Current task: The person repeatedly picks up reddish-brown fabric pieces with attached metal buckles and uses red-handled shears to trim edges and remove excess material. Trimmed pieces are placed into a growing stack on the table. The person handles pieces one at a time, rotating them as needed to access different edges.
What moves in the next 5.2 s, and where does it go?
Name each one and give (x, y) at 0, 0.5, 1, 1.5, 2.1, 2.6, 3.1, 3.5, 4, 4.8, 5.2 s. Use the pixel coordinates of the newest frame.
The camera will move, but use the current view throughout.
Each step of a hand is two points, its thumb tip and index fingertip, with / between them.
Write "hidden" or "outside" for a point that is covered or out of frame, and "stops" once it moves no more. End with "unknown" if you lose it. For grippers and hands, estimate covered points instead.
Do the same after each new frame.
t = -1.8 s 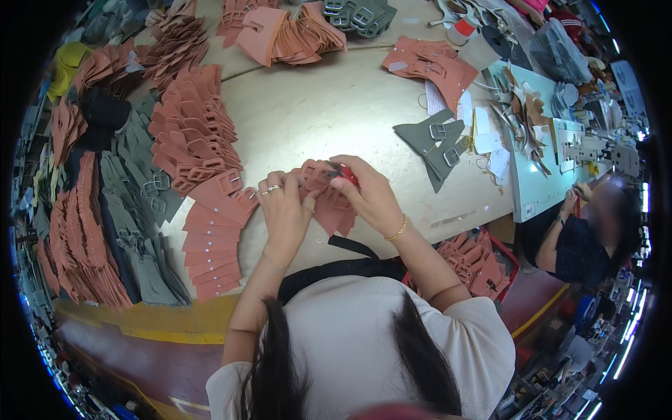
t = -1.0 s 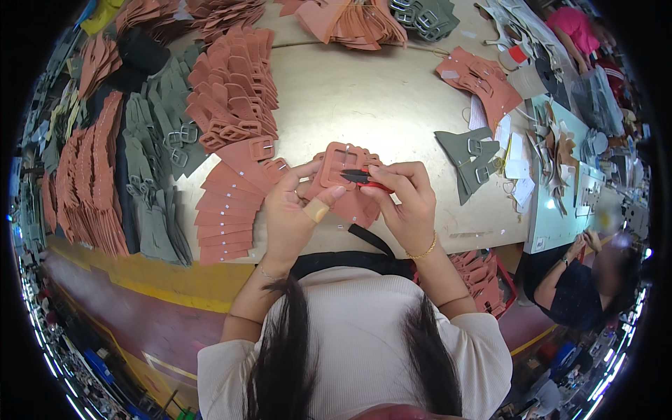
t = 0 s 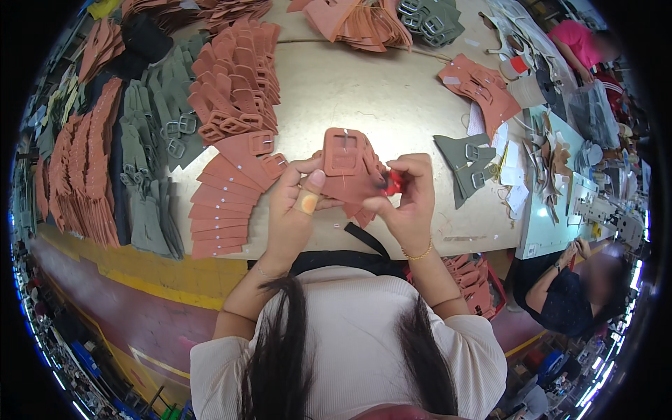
red-handled thread snips: (391, 183) (420, 176) (373, 167) (364, 170) (363, 169) (364, 168) (364, 167) (362, 167) (364, 165) (371, 183) (386, 180)
reddish-brown double-buckle piece: (345, 178) (336, 186) (327, 184) (307, 176) (308, 179) (309, 177) (307, 175) (307, 175) (309, 175) (308, 171) (325, 193)
left hand: (318, 174)/(327, 163) (293, 163)/(314, 157) (324, 173)/(328, 155) (319, 176)/(326, 167) (321, 178)/(321, 167) (321, 174)/(324, 163) (323, 178)/(320, 157) (322, 178)/(320, 160) (324, 175)/(326, 159) (327, 171)/(327, 155) (305, 167)/(329, 177)
right hand: (362, 190)/(384, 172) (394, 161)/(404, 112) (349, 167)/(360, 138) (360, 178)/(370, 161) (357, 178)/(366, 159) (358, 176)/(365, 157) (353, 177)/(363, 159) (354, 176)/(363, 160) (354, 175)/(365, 158) (336, 183)/(350, 176) (356, 177)/(351, 151)

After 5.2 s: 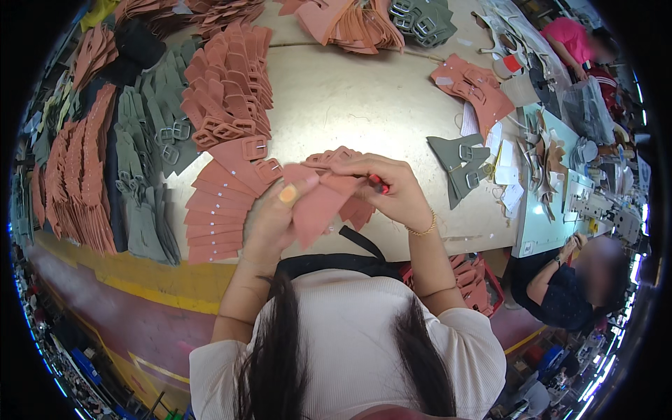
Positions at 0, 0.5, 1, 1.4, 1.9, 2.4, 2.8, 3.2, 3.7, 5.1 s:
red-handled thread snips: (379, 184) (379, 160) (367, 175) (370, 176) (358, 198) (359, 193) (352, 182) (398, 145) (441, 149) (367, 187)
reddish-brown double-buckle piece: (318, 197) (315, 183) (311, 196) (315, 194) (318, 180) (320, 176) (320, 168) (314, 85) (327, 99) (327, 99)
left hand: (298, 172)/(322, 181) (314, 178)/(319, 170) (312, 180)/(319, 172) (317, 181)/(322, 174) (320, 167)/(325, 166) (329, 158)/(332, 161) (325, 156)/(329, 155) (317, 97)/(305, 85) (338, 142)/(324, 120) (346, 191)/(338, 178)
right hand: (349, 180)/(343, 155) (360, 173)/(365, 139) (364, 190)/(356, 166) (367, 189)/(358, 168) (361, 210)/(347, 183) (355, 209)/(347, 188) (349, 199)/(342, 183) (387, 152)/(386, 140) (440, 149)/(432, 141) (359, 193)/(369, 174)

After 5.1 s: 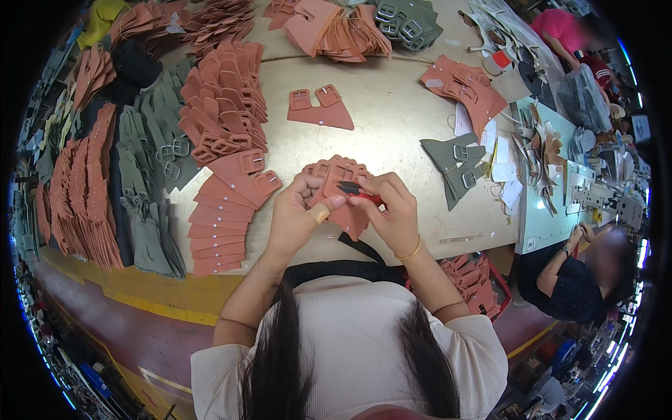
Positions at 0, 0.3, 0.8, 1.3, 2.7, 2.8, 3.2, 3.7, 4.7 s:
red-handled thread snips: (361, 193) (358, 192) (356, 188) (358, 196) (369, 180) (362, 182) (360, 182) (358, 185) (366, 194)
reddish-brown double-buckle piece: (340, 199) (341, 201) (340, 200) (334, 171) (316, 182) (317, 189) (311, 187) (313, 186) (318, 189)
left hand: (341, 198)/(332, 186) (341, 202)/(333, 194) (331, 191)/(328, 191) (315, 181)/(323, 182) (337, 192)/(339, 184) (338, 192)/(340, 183) (335, 192)/(337, 181) (336, 193)/(340, 183) (307, 183)/(323, 176)
right hand: (354, 200)/(362, 181) (354, 200)/(362, 185) (354, 193)/(361, 179) (330, 198)/(336, 194) (358, 192)/(368, 165) (357, 193)/(366, 171) (356, 193)/(362, 171) (356, 192)/(360, 175) (339, 191)/(343, 186)

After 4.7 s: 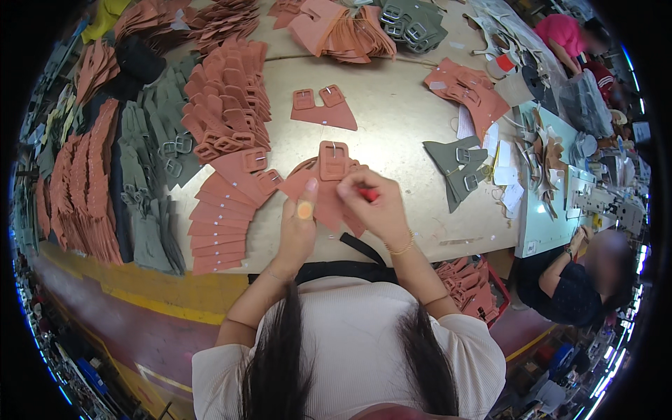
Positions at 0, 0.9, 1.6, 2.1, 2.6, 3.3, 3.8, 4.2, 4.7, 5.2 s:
red-handled thread snips: (369, 194) (381, 168) (377, 177) (370, 173) (354, 189) (361, 190) (420, 157) (418, 159) (412, 165) (413, 166)
reddish-brown double-buckle piece: (320, 189) (321, 187) (318, 197) (317, 189) (322, 170) (330, 175) (334, 82) (331, 121) (336, 130) (336, 134)
left hand: (310, 182)/(326, 175) (320, 178)/(330, 175) (320, 180)/(331, 179) (317, 169)/(328, 171) (323, 147)/(333, 154) (333, 146)/(344, 152) (336, 95)/(334, 72) (340, 143)/(342, 116) (323, 113)/(310, 97) (325, 149)/(310, 129)
right hand: (341, 191)/(346, 186) (360, 183)/(365, 169) (369, 193)/(375, 169) (363, 181)/(373, 163) (352, 209)/(356, 181) (355, 204)/(364, 183) (419, 162)/(423, 155) (419, 164)/(422, 160) (412, 171)/(412, 166) (419, 163)/(405, 157)

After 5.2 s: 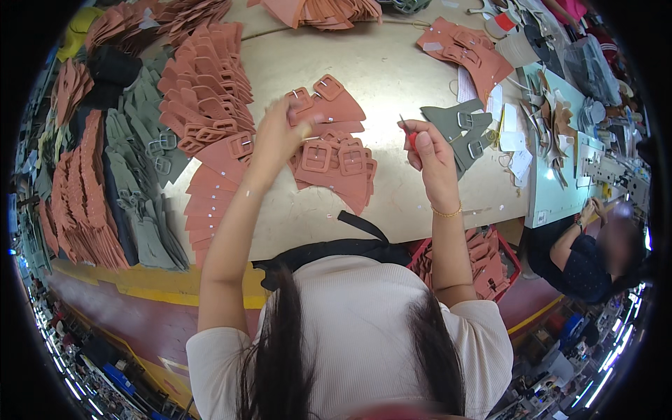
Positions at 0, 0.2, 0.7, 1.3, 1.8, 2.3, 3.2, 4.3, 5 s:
red-handled thread snips: (410, 136) (396, 139) (348, 176) (344, 180) (365, 182) (409, 148) (357, 169) (345, 173) (374, 172)
reddish-brown double-buckle piece: (335, 174) (335, 174) (324, 187) (322, 198) (310, 180) (285, 208) (281, 184) stops
left hand: (313, 125)/(295, 106) (315, 173)/(303, 149) (325, 182)/(311, 154) (327, 194)/(317, 161) (309, 178)/(300, 153) (269, 159)/(297, 148) (306, 186)/(298, 148) (306, 187)/(294, 153) (298, 177)/(285, 141)
right hand: (415, 133)/(399, 126) (393, 143)/(383, 128) (349, 187)/(348, 160) (344, 189)/(342, 162) (337, 193)/(351, 165) (378, 144)/(376, 122) (349, 182)/(364, 159) (348, 181)/(361, 168) (361, 164)/(345, 137)

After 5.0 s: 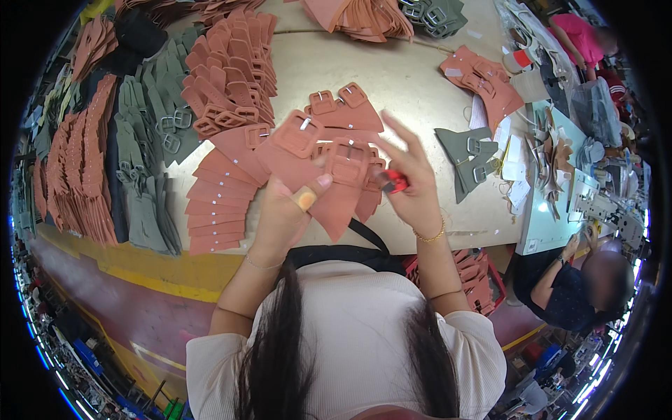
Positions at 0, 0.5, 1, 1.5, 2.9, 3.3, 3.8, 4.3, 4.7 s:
red-handled thread snips: (394, 181) (401, 163) (380, 183) (380, 179) (369, 195) (369, 191) (365, 186) (444, 150) (443, 137)
reddish-brown double-buckle piece: (314, 176) (336, 183) (321, 204) (318, 200) (328, 183) (329, 181) (333, 171) (343, 103) (345, 105)
left hand: (322, 173)/(311, 138) (333, 185)/(334, 157) (326, 181)/(333, 172) (322, 175)/(333, 171) (336, 148)/(343, 144) (340, 144)/(344, 140) (335, 135)/(343, 135) (359, 114)/(354, 94) (344, 95)/(332, 72)
right hand: (382, 171)/(373, 143) (368, 176)/(376, 156) (380, 205)/(384, 177) (379, 197)/(386, 174) (368, 213)/(371, 186) (368, 211)/(370, 184) (366, 201)/(370, 178) (440, 157)/(445, 148) (442, 146)/(432, 139)

